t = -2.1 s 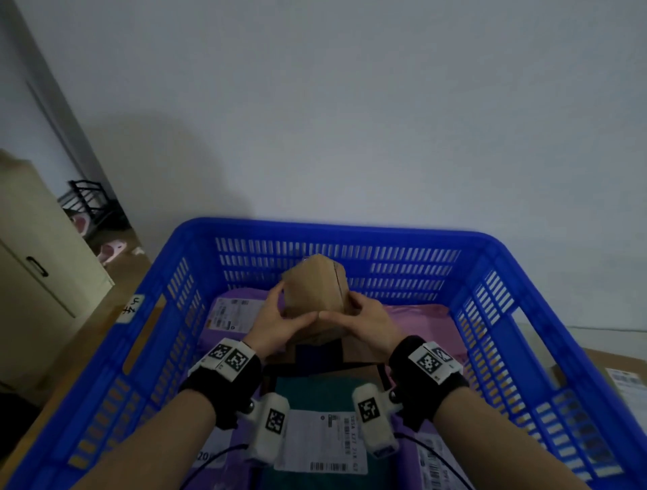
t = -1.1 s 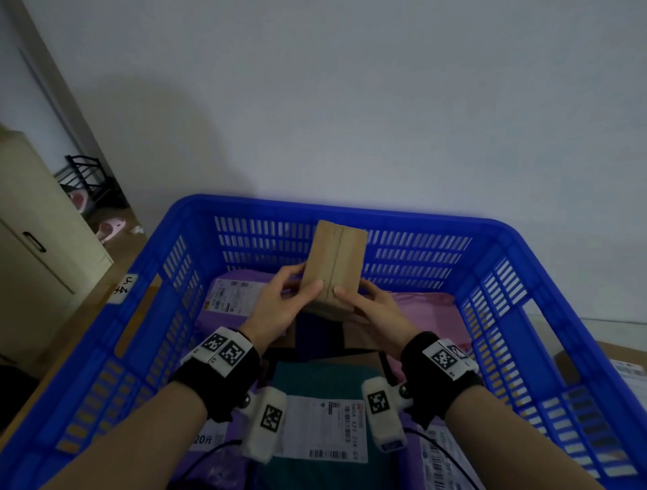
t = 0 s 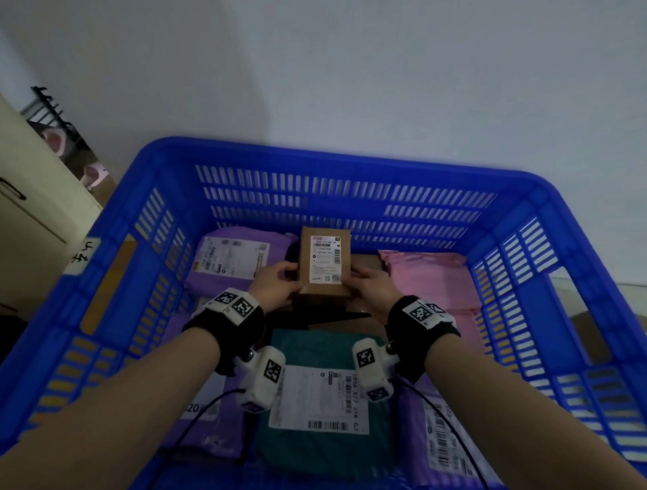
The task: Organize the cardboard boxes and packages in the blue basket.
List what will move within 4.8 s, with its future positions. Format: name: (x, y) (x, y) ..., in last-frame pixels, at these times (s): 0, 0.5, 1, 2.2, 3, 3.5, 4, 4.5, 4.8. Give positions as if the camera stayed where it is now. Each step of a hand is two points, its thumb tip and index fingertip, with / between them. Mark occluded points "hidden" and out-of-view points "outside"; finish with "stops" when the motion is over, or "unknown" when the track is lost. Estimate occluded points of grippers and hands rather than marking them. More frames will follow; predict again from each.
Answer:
small brown cardboard box with label: (326, 264) (312, 276) (319, 277) stops
small brown cardboard box with label: (366, 267) (366, 267) (366, 267) (376, 250) (363, 237) (355, 246) (380, 258) (363, 269) (364, 279)
left hand: (306, 284)/(299, 266) (295, 299)/(290, 289) (343, 262)/(339, 270) (366, 257)/(351, 239) (329, 224)/(335, 211) (342, 260)/(322, 238) (352, 276)/(350, 257) (333, 290)/(337, 278) (336, 296)/(338, 292)
right hand: (341, 280)/(337, 268) (321, 294)/(326, 294) (378, 292)/(370, 284) (385, 260)/(384, 245) (369, 248)/(362, 240) (386, 250)/(373, 247) (387, 260)/(386, 258) (365, 279)/(368, 275) (368, 294)/(371, 290)

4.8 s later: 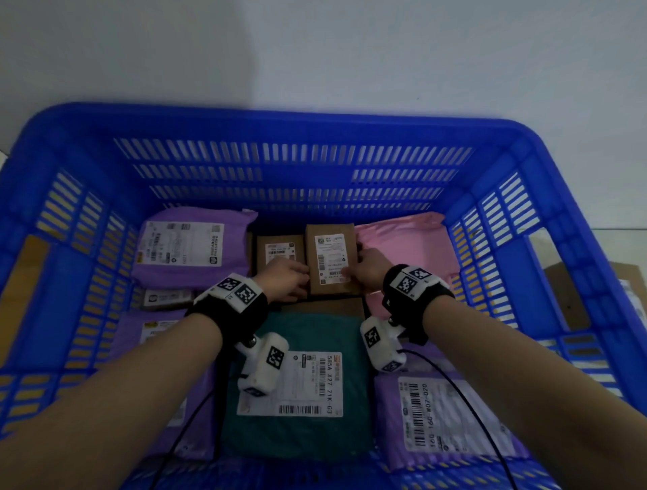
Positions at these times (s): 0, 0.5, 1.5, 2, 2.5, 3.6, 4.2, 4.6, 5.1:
small brown cardboard box with label: (333, 260) (330, 247) stops
oblong cardboard box with wide label: (326, 306) (326, 306) (328, 292) (318, 251) (306, 241) (288, 235) stops
flat pink mailer bag: (409, 247) (409, 247) (409, 247) (409, 247) (409, 247) (409, 247) (408, 250) (407, 239) (401, 232)
left hand: (306, 277)/(310, 270) (285, 310)/(276, 304) (295, 283)/(286, 287) (280, 251)/(272, 236) (265, 236)/(263, 230) (357, 267)/(361, 265) (382, 267)/(373, 265) (395, 247)/(387, 248) (406, 206)/(410, 208)
right hand: (342, 270)/(346, 264) (353, 278)/(361, 281) (360, 275)/(372, 285) (369, 241)/(367, 250) (341, 246)/(338, 224) (423, 260)/(448, 239) (420, 277)/(437, 256) (404, 272)/(413, 239) (432, 223)/(425, 224)

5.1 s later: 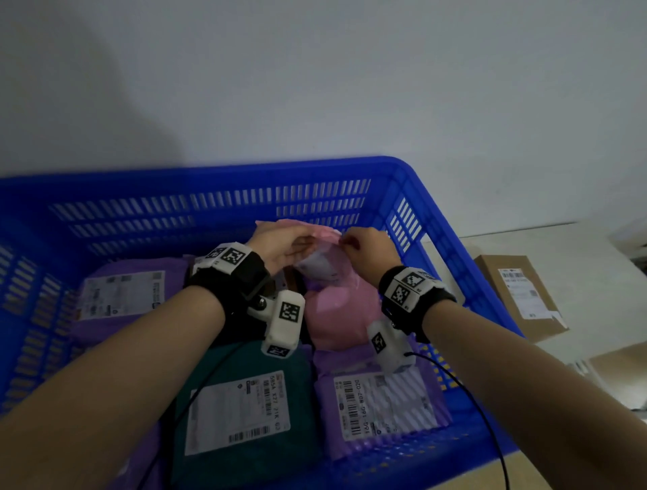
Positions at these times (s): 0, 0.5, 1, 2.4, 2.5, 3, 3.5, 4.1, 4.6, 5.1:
flat pink mailer bag: (315, 251) (274, 247) (154, 281) (93, 298) stops
plump pink mailer bag: (342, 313) (342, 313) (342, 313) (341, 314) (341, 314) (338, 317) (344, 297) (265, 253) (238, 237) (230, 244)
left hand: (316, 229)/(318, 230) (242, 237)/(203, 208) (127, 268)/(121, 274) (315, 296)/(313, 302) (317, 303)/(307, 311) (320, 310)/(306, 309) (329, 291)/(333, 288) (236, 262)/(244, 247) (170, 244)/(180, 239) (155, 242)/(163, 238)
right hand: (343, 241)/(340, 243) (310, 215)/(310, 217) (192, 254)/(192, 252) (349, 283)/(357, 288) (353, 292)/(368, 286) (343, 306)/(360, 297) (355, 290)/(364, 282) (293, 232)/(303, 223) (285, 244)/(287, 237) (299, 244)/(281, 235)

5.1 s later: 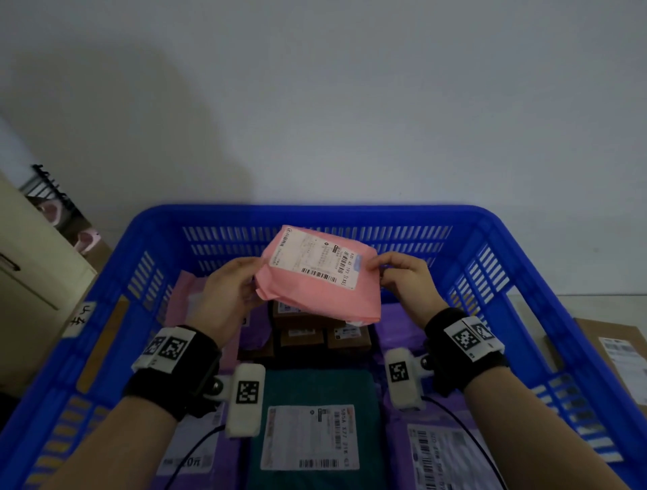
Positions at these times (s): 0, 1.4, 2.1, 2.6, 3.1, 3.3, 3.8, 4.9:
plump pink mailer bag: (319, 274) (243, 294) (199, 317) stops
small purple mailer bag: (398, 325) (398, 325) (398, 325) (406, 324) (401, 324) (403, 319) (394, 282) (334, 272)
left hand: (263, 266)/(271, 263) (217, 296)/(206, 288) (205, 272)/(196, 259) (386, 329)/(383, 333) (392, 335)/(385, 333) (386, 327)/(385, 328) (363, 287)/(365, 287) (287, 261)/(300, 258)
right hand: (381, 282)/(367, 271) (265, 317)/(270, 292) (269, 303)/(270, 304) (418, 311)/(425, 316) (419, 323)/(426, 325) (418, 310)/(427, 309) (425, 279)/(429, 287) (377, 272)/(380, 272)

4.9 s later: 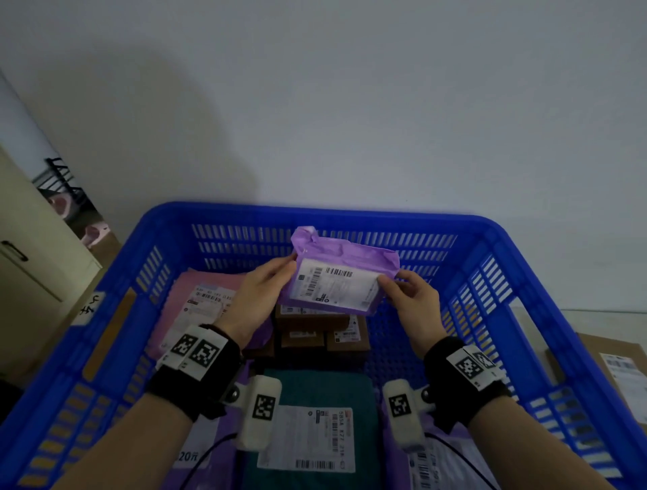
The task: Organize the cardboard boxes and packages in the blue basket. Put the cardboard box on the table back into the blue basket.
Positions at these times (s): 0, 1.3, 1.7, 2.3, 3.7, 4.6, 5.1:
small purple mailer bag: (339, 275) (295, 291) (299, 298) (288, 293) stops
large brown cardboard box with label: (619, 382) (619, 382) (619, 382) (619, 382) outside outside outside
left hand: (293, 262)/(306, 259) (258, 296)/(261, 280) (261, 289)/(266, 277) (393, 270)/(396, 256) (635, 401)/(600, 393) outside (582, 336)/(543, 242)
right hand: (381, 277)/(384, 277) (323, 299)/(325, 288) (327, 309)/(335, 298) (436, 288)/(443, 266) outside outside outside

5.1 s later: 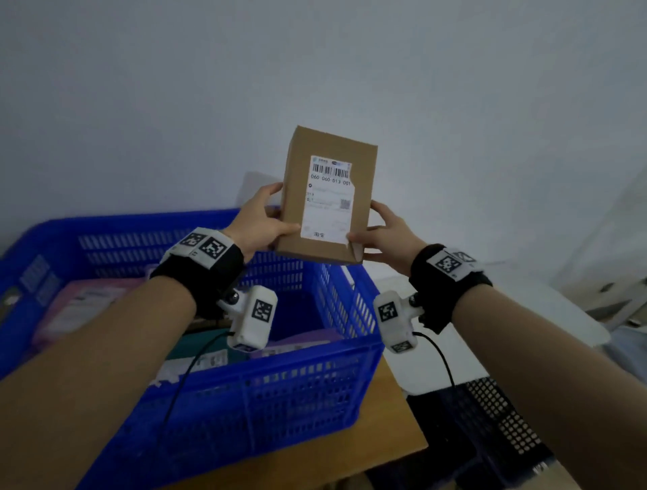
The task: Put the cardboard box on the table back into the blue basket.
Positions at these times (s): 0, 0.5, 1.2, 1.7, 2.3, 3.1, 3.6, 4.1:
small purple mailer bag: (178, 287) (178, 287) (178, 287) (178, 287) (178, 287) (191, 287) (275, 277) (282, 280)
large brown cardboard box with label: (327, 196) (275, 247) (269, 261) (269, 274) (268, 268) (240, 235) stops
left hand: (300, 226)/(283, 186) (255, 277)/(247, 255) (263, 298)/(262, 292) (267, 310)/(265, 311) (259, 286)/(259, 284) (153, 283)/(153, 289) (245, 274)/(250, 273) (251, 281)/(255, 284)
right hand: (349, 239)/(361, 204) (285, 262)/(294, 246) (286, 289)/(302, 283) (289, 306)/(304, 300) (282, 285)/(290, 285) (210, 284)/(217, 279) (274, 277)/(299, 277) (289, 273)/(298, 258)

